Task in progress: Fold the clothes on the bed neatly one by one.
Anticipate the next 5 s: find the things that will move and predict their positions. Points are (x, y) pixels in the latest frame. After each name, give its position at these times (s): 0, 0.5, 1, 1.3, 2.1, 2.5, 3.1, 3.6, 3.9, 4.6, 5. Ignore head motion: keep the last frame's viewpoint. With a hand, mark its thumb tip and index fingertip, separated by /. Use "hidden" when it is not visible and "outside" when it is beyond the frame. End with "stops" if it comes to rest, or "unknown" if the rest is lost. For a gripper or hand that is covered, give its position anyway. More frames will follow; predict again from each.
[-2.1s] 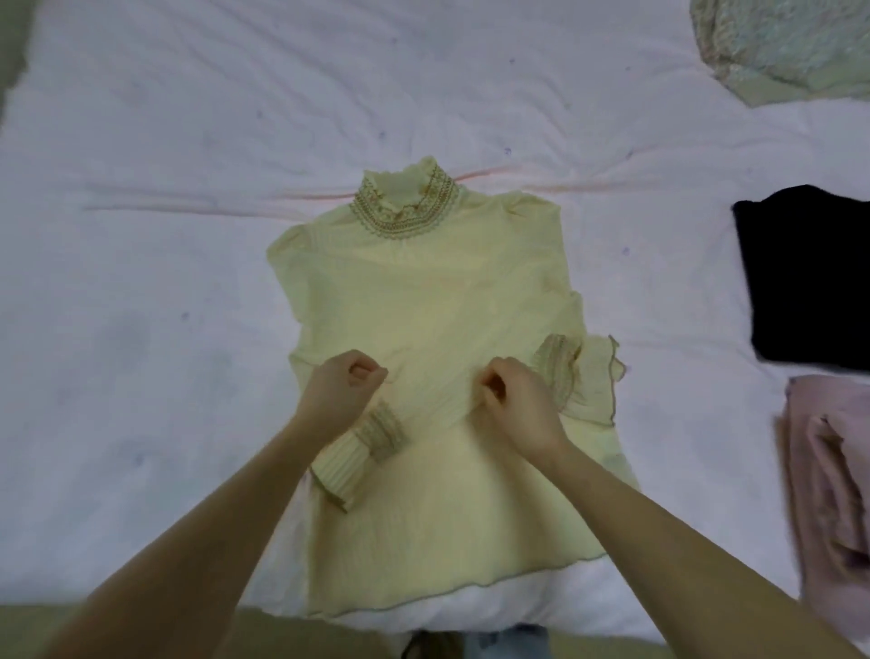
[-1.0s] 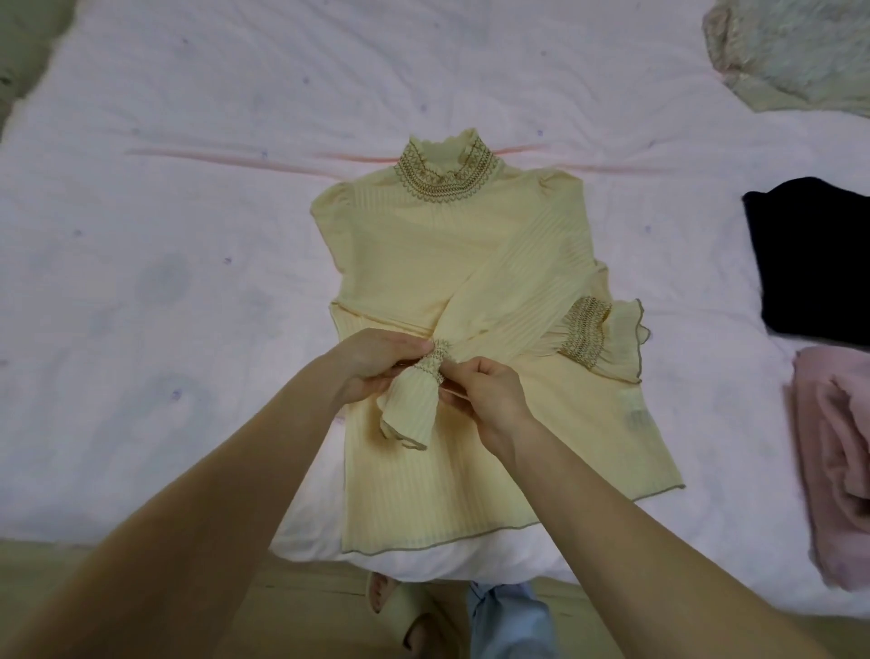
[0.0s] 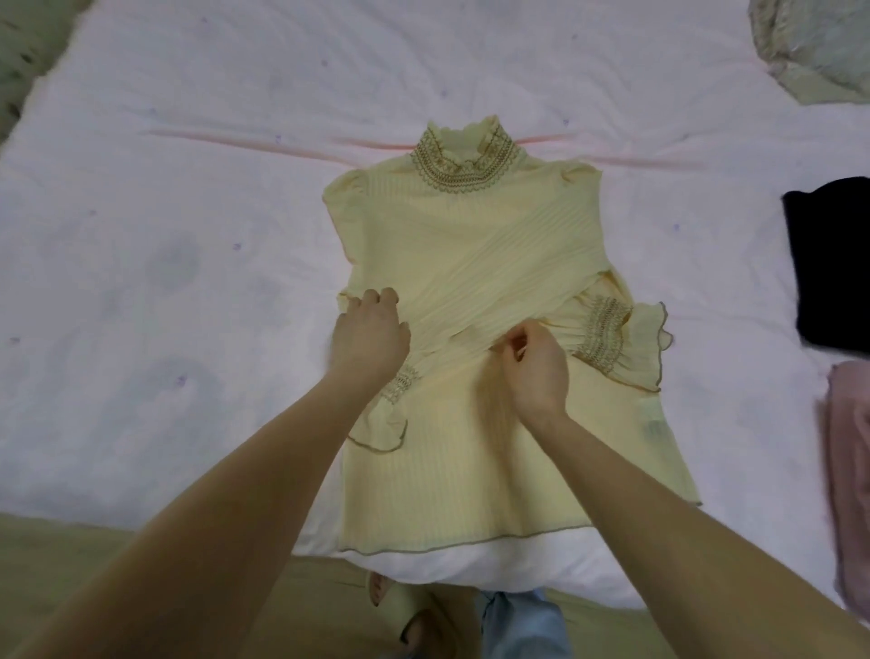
pale yellow high-neck top: (483, 340) (489, 342) (502, 329) (491, 324) (492, 341) (496, 335) (484, 316) (485, 307) (507, 359) (494, 405) (500, 415)
left hand: (400, 316)/(390, 298) (540, 294)/(533, 242) (572, 308)/(543, 227) (528, 254)/(498, 236) (383, 374)/(374, 379) (431, 306)/(421, 306) (389, 193)/(371, 157) (420, 174)/(405, 181) (429, 238)/(417, 236) (413, 455)/(438, 414) (445, 438)/(452, 435)
right hand: (512, 343)/(505, 340) (608, 280)/(602, 276) (617, 256)/(611, 239) (585, 203)/(577, 192) (473, 242)/(482, 229) (510, 226)/(494, 224) (530, 185)/(530, 153) (528, 170)/(532, 173) (567, 223)/(570, 226) (597, 455)/(573, 412) (578, 433)/(576, 431)

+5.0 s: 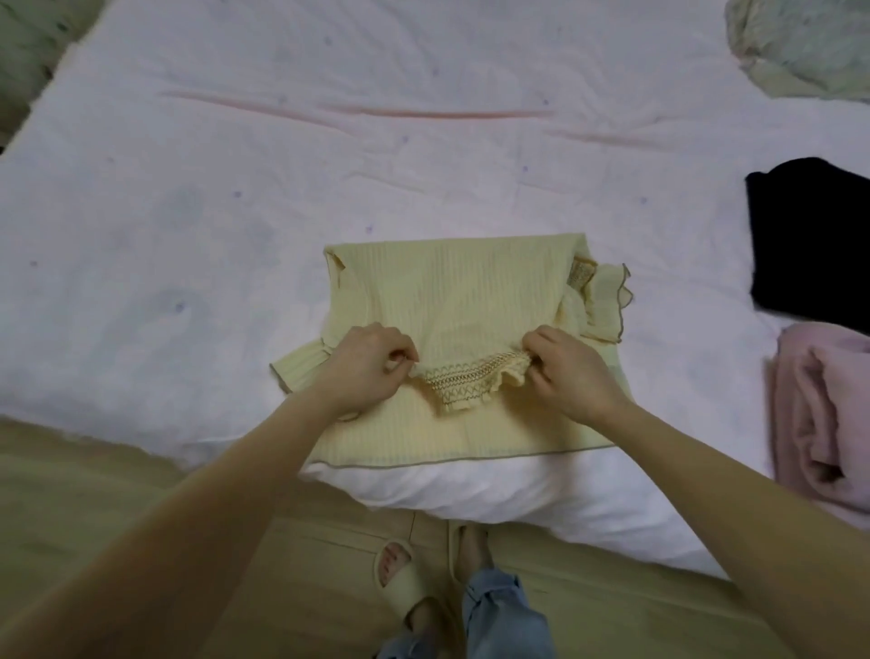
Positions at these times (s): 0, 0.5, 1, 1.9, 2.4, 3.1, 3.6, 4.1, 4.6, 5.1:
pale yellow high-neck top: (462, 347) (468, 351) (464, 345) (463, 347) (465, 340) (478, 342) (500, 341) (560, 333) (560, 343) (554, 349)
left hand: (410, 361)/(417, 361) (500, 325)/(507, 282) (540, 316)/(548, 269) (539, 300)/(523, 253) (530, 354)/(509, 278) (364, 326)/(330, 356) (419, 313)/(403, 276) (646, 325)/(608, 269) (558, 268)/(547, 225) (569, 269)/(534, 245)
right hand: (532, 367)/(530, 364) (600, 333)/(595, 313) (597, 339)/(590, 324) (560, 276)/(568, 299) (563, 261)/(574, 244) (441, 343)/(441, 306) (460, 339)/(449, 365) (645, 299)/(615, 310) (624, 368)/(634, 358) (611, 380)/(662, 434)

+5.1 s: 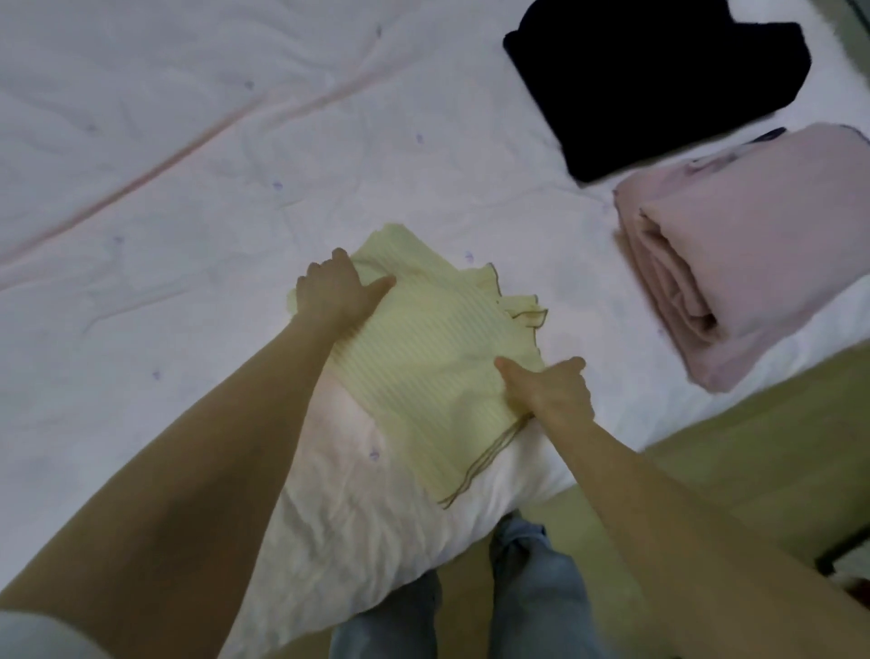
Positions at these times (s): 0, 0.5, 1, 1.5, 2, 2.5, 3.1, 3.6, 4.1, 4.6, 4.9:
pale yellow high-neck top: (428, 360) (428, 353) (795, 311) outside outside outside outside (676, 42) (653, 78) (764, 20) outside
black folded garment: (646, 75) (646, 75) (646, 75) (646, 75) (646, 75) (646, 75) (646, 75) (646, 75) (683, 145) (793, 99) outside
left hand: (389, 274)/(343, 265) (394, 280)/(382, 297) (771, 164)/(717, 175) outside outside outside outside (605, 33)/(601, 41) (593, 58)/(548, 121) outside/(671, 14) outside
right hand: (494, 359)/(566, 366) (482, 342)/(498, 343) outside outside outside outside outside outside (723, 10)/(719, 55) outside outside

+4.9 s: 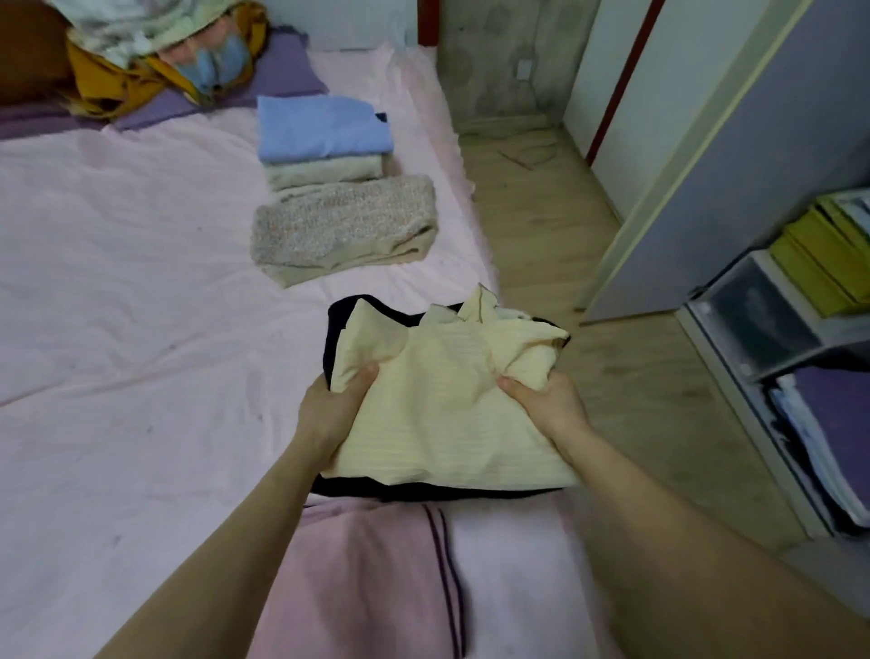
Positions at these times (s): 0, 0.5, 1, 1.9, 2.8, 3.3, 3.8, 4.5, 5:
pale yellow high-neck top: (446, 401) (775, 404) (702, 282) (487, 49) (337, 90) (335, 130) (328, 146) (329, 129) (328, 136)
black folded garment: (428, 492) (859, 527) (780, 359) (535, 69) (339, 97) (354, 135) (352, 150) (349, 141) (356, 146)
left hand: (373, 362)/(362, 369) (719, 357)/(678, 366) (656, 227)/(619, 245) (442, 16)/(425, 41) (287, 58)/(273, 68) (321, 89)/(289, 90) (316, 105)/(283, 106) (293, 119)/(249, 144) (297, 120)/(271, 150)
right hand: (493, 375)/(516, 377) (835, 372)/(837, 374) (752, 248)/(748, 252) (507, 18)/(506, 18) (359, 85)/(361, 91) (359, 113)/(362, 124) (352, 126)/(357, 132) (344, 115)/(356, 118) (349, 124)/(354, 128)

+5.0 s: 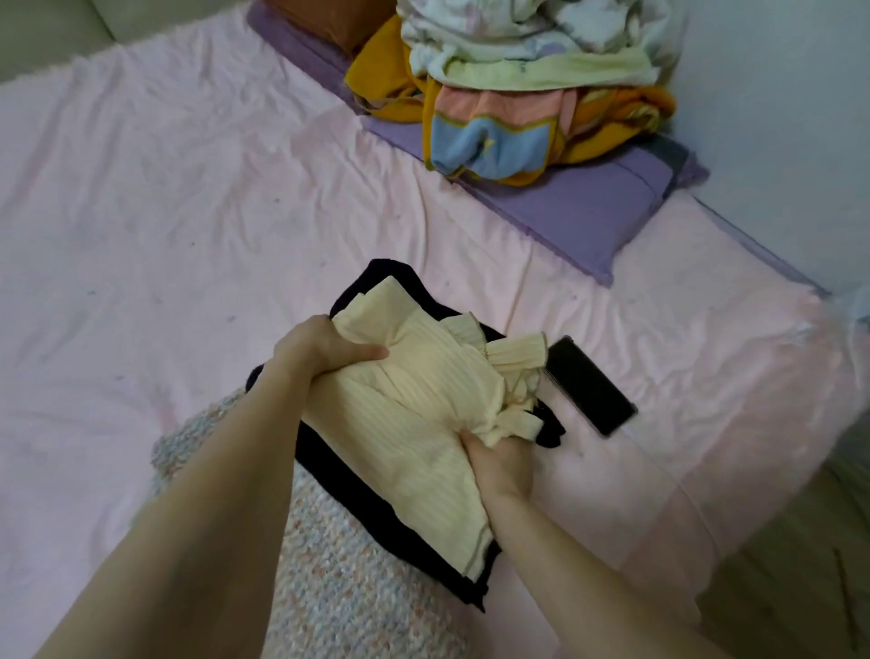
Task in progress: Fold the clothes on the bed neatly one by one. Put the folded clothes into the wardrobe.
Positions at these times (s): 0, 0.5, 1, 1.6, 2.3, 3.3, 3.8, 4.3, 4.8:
pale yellow high-neck top: (415, 408) (405, 427) (408, 444) (412, 450) outside hidden hidden hidden hidden
black folded garment: (374, 514) (339, 518) (327, 522) (336, 522) outside hidden hidden hidden hidden
left hand: (389, 351)/(341, 335) (397, 347)/(343, 343) (394, 356)/(346, 363) (393, 353)/(343, 367) outside unknown
right hand: (464, 429)/(477, 434) (448, 445)/(497, 430) (453, 469)/(515, 462) (466, 464)/(483, 464) outside unknown

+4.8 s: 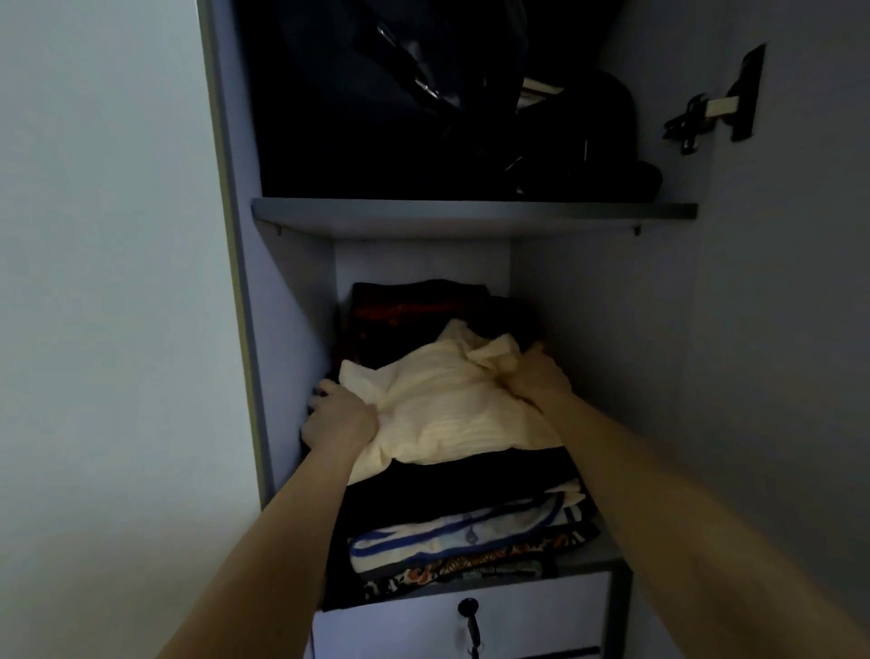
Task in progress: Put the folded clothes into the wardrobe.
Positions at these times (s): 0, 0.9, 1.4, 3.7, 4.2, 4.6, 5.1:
pale yellow high-neck top: (442, 401) (455, 419) (399, 416) hidden hidden hidden hidden
black folded garment: (455, 486) (465, 488) (381, 495) hidden hidden hidden hidden
left hand: (374, 403)/(322, 389) (445, 379)/(416, 375) (536, 476)/(536, 489) unknown
right hand: (502, 366)/(533, 348) (468, 380)/(498, 373) (599, 525)/(590, 561) unknown

